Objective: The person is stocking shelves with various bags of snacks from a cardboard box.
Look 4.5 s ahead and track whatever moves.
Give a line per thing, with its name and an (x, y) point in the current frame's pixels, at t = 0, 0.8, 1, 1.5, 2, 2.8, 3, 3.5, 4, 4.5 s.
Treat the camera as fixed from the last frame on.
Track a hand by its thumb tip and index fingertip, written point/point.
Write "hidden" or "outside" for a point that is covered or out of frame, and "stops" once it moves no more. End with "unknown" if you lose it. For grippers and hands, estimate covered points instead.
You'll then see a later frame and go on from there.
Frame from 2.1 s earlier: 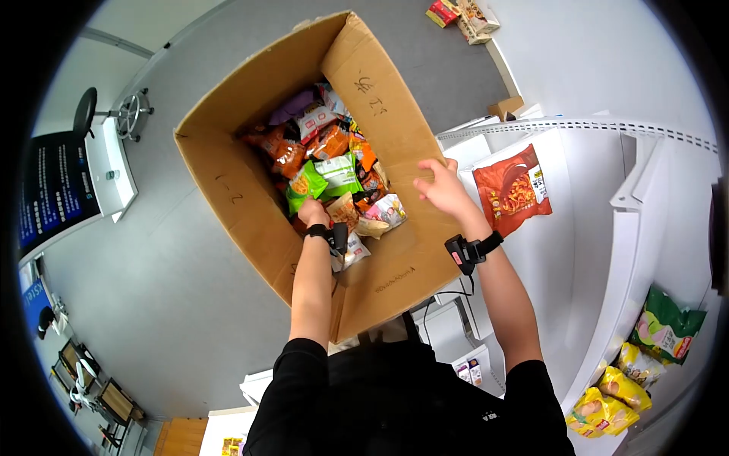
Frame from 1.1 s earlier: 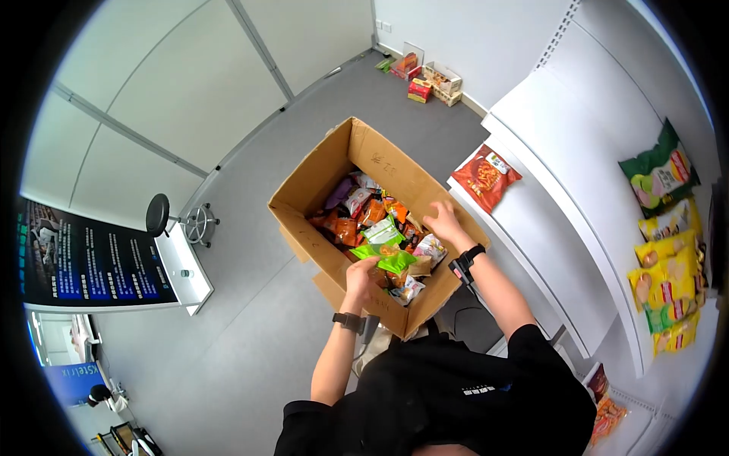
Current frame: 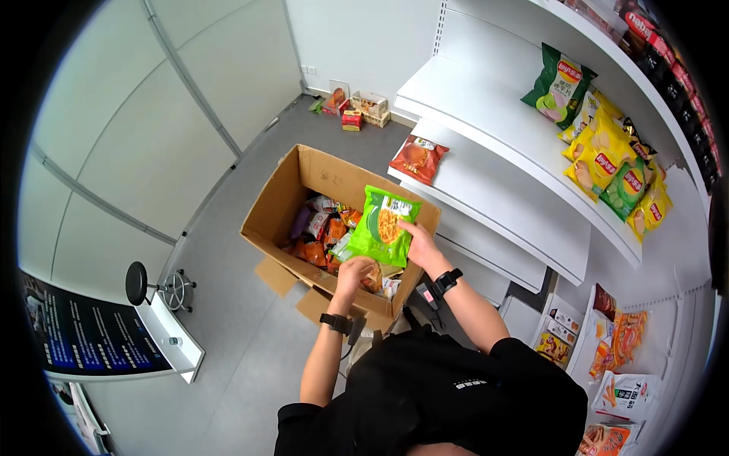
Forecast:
green snack bag: (384, 226) (416, 156) stops
left hand: (365, 261)/(372, 261) (362, 241)/(369, 242) (359, 242)/(364, 242) (351, 245)/(357, 244) (350, 246)/(356, 245) (346, 264)/(352, 264) (338, 270)/(341, 268) (340, 270)/(342, 269) (356, 262)/(359, 267) (353, 241)/(355, 251)
right hand: (400, 222)/(393, 217) (428, 151)/(425, 149) (428, 140)/(426, 139) (429, 145)/(430, 144) (431, 146)/(432, 149) (450, 187)/(441, 198) (438, 210)/(434, 220) (415, 209)/(420, 217) (371, 185)/(385, 173) (364, 186)/(371, 177)

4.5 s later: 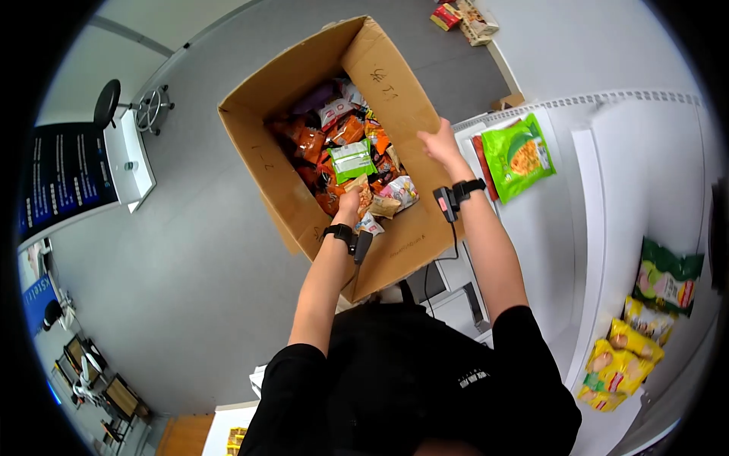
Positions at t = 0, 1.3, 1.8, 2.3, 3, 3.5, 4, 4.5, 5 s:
green snack bag: (351, 161) (354, 158) (359, 170) (357, 204) (358, 251) (351, 264) (372, 265) (358, 257) (409, 269)
left hand: (361, 184)/(357, 188) (351, 171)/(351, 175) (358, 174)/(359, 176) (348, 213)/(339, 222) (311, 264)/(334, 266) (294, 266)/(315, 273) (293, 244)/(307, 264) (336, 269)/(344, 248) (360, 280)/(368, 264)
right hand: (422, 131)/(437, 121) (426, 141)/(439, 121) (424, 138)/(434, 121) (441, 184)/(455, 164) (378, 268)/(410, 225) (364, 285)/(380, 255) (381, 305)/(390, 276) (410, 291)/(400, 271) (410, 302)/(417, 276)

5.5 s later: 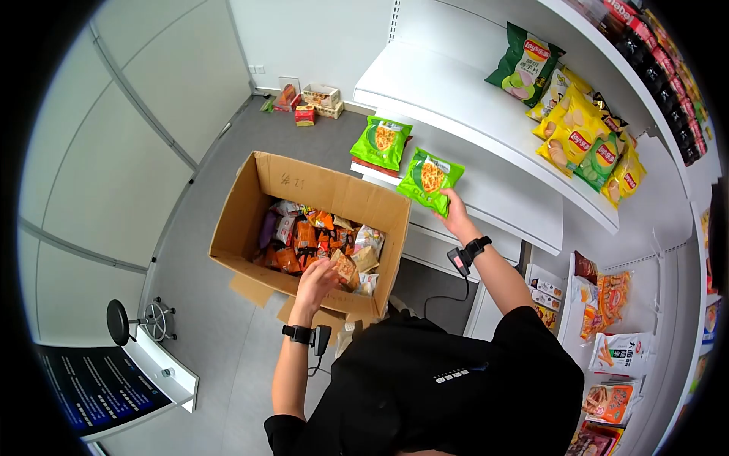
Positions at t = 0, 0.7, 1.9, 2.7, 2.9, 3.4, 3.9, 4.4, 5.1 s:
green snack bag: (431, 180) (427, 162) stops
pink and white snack bag: (369, 238) (369, 238) (369, 238) (369, 238) (369, 238) (369, 238) (369, 238) (359, 236) (323, 248)
left hand: (324, 263)/(328, 260) (319, 263)/(324, 262) (303, 281)/(310, 281) (280, 277)/(293, 274) (281, 277)/(293, 274) (280, 276)/(291, 275) (278, 273)/(290, 275) (279, 274)/(291, 276) (282, 278)/(293, 277)
right hand: (443, 189)/(437, 188) (438, 166)/(435, 167) (451, 171)/(457, 169) (393, 216)/(393, 215) (378, 217)/(382, 216) (350, 232)/(354, 236) (357, 248)/(353, 249) (361, 253)/(361, 253) (333, 242)/(333, 244)

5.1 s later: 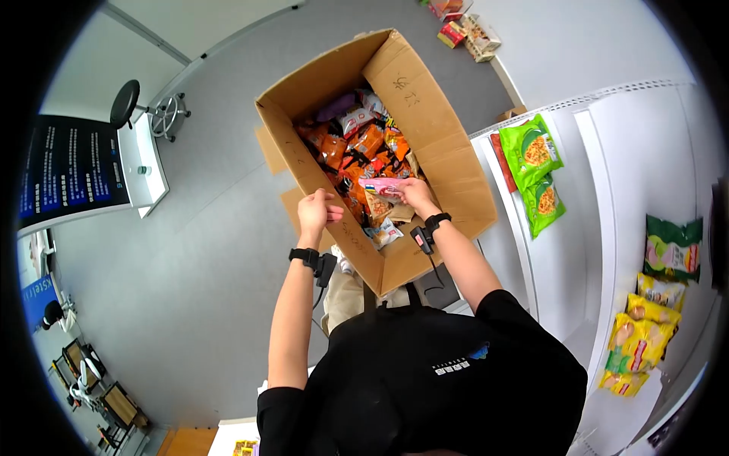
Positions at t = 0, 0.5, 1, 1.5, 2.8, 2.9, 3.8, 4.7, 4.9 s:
pink and white snack bag: (385, 187) (392, 190) (413, 207) (449, 232) (461, 426) (469, 420) (610, 352) (673, 264) (670, 263)
left hand: (321, 190)/(333, 196) (365, 211)/(343, 183) (364, 220)/(377, 208) (412, 234)/(436, 229) (452, 447)/(468, 433) (466, 442)/(482, 423) (587, 382)/(603, 349) (663, 276)/(664, 255) (662, 272)/(663, 252)
right hand: (398, 185)/(396, 187) (437, 193)/(433, 194) (471, 238)/(468, 248) (498, 280)/(494, 287) (462, 444)/(470, 428) (469, 437)/(475, 422) (585, 391)/(592, 372) (590, 369)/(591, 352) (588, 370)/(589, 356)

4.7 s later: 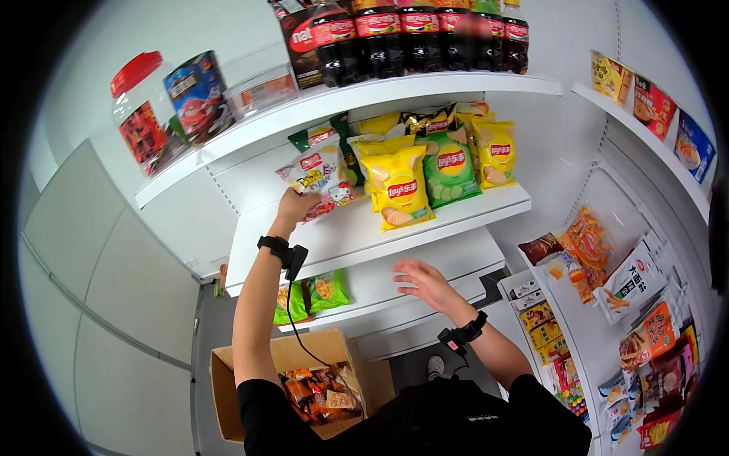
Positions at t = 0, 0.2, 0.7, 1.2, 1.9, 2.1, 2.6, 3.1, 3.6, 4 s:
left hand: (321, 198)/(311, 197) (327, 192)/(317, 191) (331, 193)/(325, 185) (321, 200)/(295, 190) (315, 291)/(312, 277) (327, 327)/(326, 316) (333, 388)/(333, 381) (326, 424)/(329, 425) (301, 430)/(304, 429) (281, 432)/(290, 431)
right hand: (410, 267)/(399, 266) (423, 262)/(414, 260) (423, 265)/(414, 264) (421, 268)/(411, 269) (425, 290)/(411, 291) (426, 300)/(411, 302) (426, 323)/(414, 328) (422, 350)/(413, 354) (368, 363)/(363, 368) (338, 366)/(336, 371)

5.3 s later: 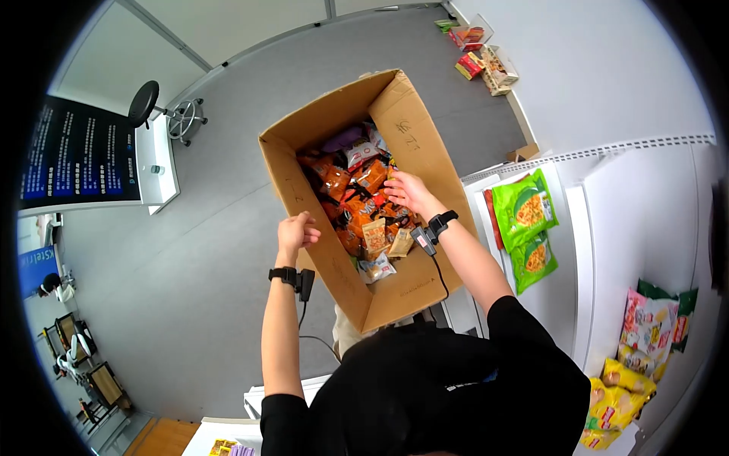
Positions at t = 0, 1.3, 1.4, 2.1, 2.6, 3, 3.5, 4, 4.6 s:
white snack bag with red oval logo: (376, 138) (374, 143) (363, 148) (388, 211) (381, 256) (415, 289) (507, 350) (591, 375) (643, 354)
left hand: (306, 213)/(313, 221) (310, 208)/(315, 221) (309, 208)/(315, 221) (313, 220)/(317, 227) (356, 273)/(368, 250) (387, 311)/(402, 278) (489, 369)/(503, 337) (572, 393)/(589, 369) (633, 367)/(646, 342)
right hand: (394, 173)/(390, 175) (371, 155)/(370, 163) (369, 162)/(368, 167) (422, 205)/(412, 207) (455, 286)/(447, 294) (474, 328)/(467, 334) (507, 389)/(512, 355) (561, 406)/(574, 381) (556, 419)/(561, 400)

